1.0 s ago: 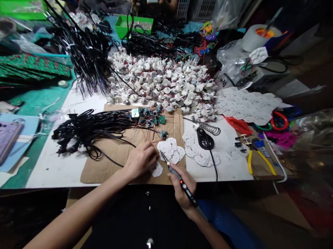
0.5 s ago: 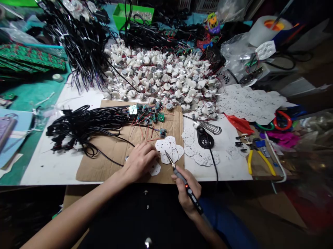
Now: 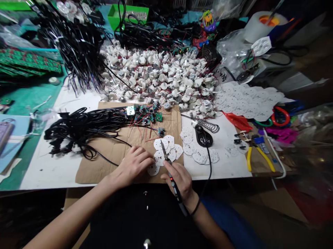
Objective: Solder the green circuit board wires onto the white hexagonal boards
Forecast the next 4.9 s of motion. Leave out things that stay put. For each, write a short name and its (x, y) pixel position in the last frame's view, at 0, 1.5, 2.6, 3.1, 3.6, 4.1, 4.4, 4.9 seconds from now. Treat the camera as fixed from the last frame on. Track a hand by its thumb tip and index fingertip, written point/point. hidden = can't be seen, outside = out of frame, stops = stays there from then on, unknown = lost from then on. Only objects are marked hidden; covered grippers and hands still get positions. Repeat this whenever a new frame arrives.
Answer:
soldering iron: (174, 184) (184, 184) (193, 179) (192, 175) (192, 174) (196, 175) stops
wired circuit board with white motor: (167, 106) (167, 106) (167, 106) (163, 105) (164, 105) (166, 105) (150, 117) (139, 160)
left hand: (150, 162)/(153, 164) (153, 159)/(153, 164) (151, 146)/(149, 148) (164, 102)/(160, 106) (163, 108)/(165, 103) (172, 101)/(164, 105) (150, 108)/(149, 121) (140, 135)/(139, 133)
right hand: (162, 174)/(164, 160) (173, 177)/(167, 169) (188, 171)/(181, 163) (189, 169)/(182, 160) (188, 168)/(182, 160) (192, 168)/(186, 160) (190, 167)/(184, 159) (190, 166)/(185, 158)

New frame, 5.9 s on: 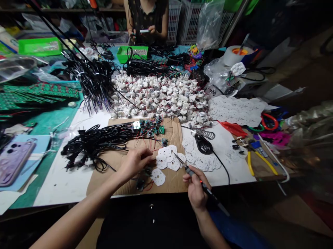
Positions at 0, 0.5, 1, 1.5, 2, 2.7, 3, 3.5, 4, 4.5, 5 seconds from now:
soldering iron: (200, 182) (191, 187) (183, 186) (184, 185) (183, 186) (180, 186) (180, 186) (184, 184) (181, 187) (179, 186) (178, 188)
left hand: (153, 156)/(151, 157) (154, 160)/(154, 162) (152, 160)/(151, 165) (153, 162)/(152, 165) (152, 162)/(152, 166) (151, 163)/(151, 166) stops
right hand: (194, 173)/(189, 167) (183, 178)/(179, 170) (174, 178)/(170, 170) (175, 178)/(171, 170) (174, 179)/(170, 171) (170, 179)/(166, 171) (170, 179)/(165, 171) (174, 177)/(169, 170) (172, 179)/(167, 171) (170, 179)/(165, 171) (170, 180)/(164, 173)

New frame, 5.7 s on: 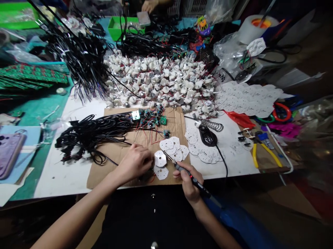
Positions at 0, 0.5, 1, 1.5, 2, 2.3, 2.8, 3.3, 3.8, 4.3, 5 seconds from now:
soldering iron: (191, 178) (193, 176) (192, 173) (163, 143) (168, 127) (184, 138) (219, 174) (214, 163) (215, 163) (175, 159) (178, 159)
white hexagonal board: (160, 159) (159, 167) stops
green circuit board with black cable: (136, 115) (136, 115) (135, 112) (135, 111) (162, 148) (162, 150) (163, 149) (157, 153) (152, 157) (146, 161) hidden
left hand: (150, 159)/(149, 162) (131, 133)/(133, 137) (133, 124)/(136, 125) (136, 122)/(135, 124) (147, 140)/(139, 141) (160, 143)/(159, 141) (171, 143)/(169, 144) (167, 151)/(160, 153) (163, 148)/(159, 151) (158, 148)/(155, 149) unknown
right hand: (183, 170)/(177, 163) (184, 168)/(178, 162) (185, 166)/(180, 158) (159, 133)/(155, 124) (168, 116)/(161, 109) (177, 131)/(175, 121) (211, 158)/(211, 148) (210, 150)/(209, 142) (209, 150)/(208, 142) (169, 152)/(167, 143) (171, 154)/(171, 144)

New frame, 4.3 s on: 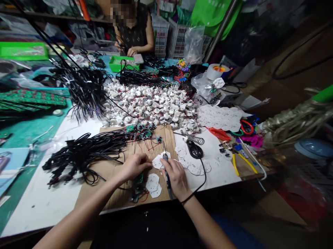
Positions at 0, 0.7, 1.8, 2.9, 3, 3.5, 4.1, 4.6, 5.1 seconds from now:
soldering iron: (167, 173) (170, 173) (170, 173) (172, 181) (171, 181) (174, 180) (176, 178) (173, 175) (172, 175)
green circuit board with black cable: (139, 178) hidden (146, 172) stops
right hand: (161, 166)/(159, 158) (163, 168)/(163, 158) (162, 169)/(160, 158) (163, 174)/(159, 167) (164, 174)/(159, 167) (166, 173)/(161, 166) (168, 171)/(163, 164) (165, 167)/(161, 161) (165, 167)/(159, 162)

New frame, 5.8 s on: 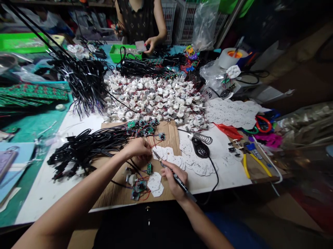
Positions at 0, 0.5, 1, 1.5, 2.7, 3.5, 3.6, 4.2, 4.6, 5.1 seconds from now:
soldering iron: (175, 176) (174, 175) (174, 175) (175, 175) (177, 176) (177, 176) (177, 176) (178, 178) (178, 176) (168, 169)
left hand: (150, 154)/(149, 155) (150, 155)/(150, 155) (149, 154)/(149, 155) (149, 154)/(149, 155) (122, 120)/(123, 120) (134, 141)/(137, 138) (133, 142)/(133, 128) (151, 151)/(149, 154) (150, 151)/(150, 153) (152, 153)/(151, 156)
right hand: (167, 167)/(162, 161) (168, 168)/(163, 160) (167, 168)/(163, 161) (168, 168)/(164, 160) (171, 167)/(166, 160) (171, 167)/(167, 160) (171, 167)/(166, 160) (172, 168)/(167, 161) (171, 167)/(166, 160) (159, 155)/(159, 146)

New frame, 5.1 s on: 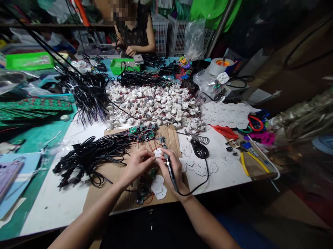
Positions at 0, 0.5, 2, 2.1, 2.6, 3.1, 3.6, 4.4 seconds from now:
soldering iron: (170, 171) (168, 171) (175, 174) (176, 176) (176, 178) (176, 180) (176, 180) (180, 179)
right hand: (161, 158)/(161, 149) (162, 158)/(159, 150) (168, 164)/(165, 158) (168, 168)/(164, 161) (168, 171)/(164, 164) (166, 171)/(162, 166) (168, 172)/(163, 167) (173, 170)/(168, 164)

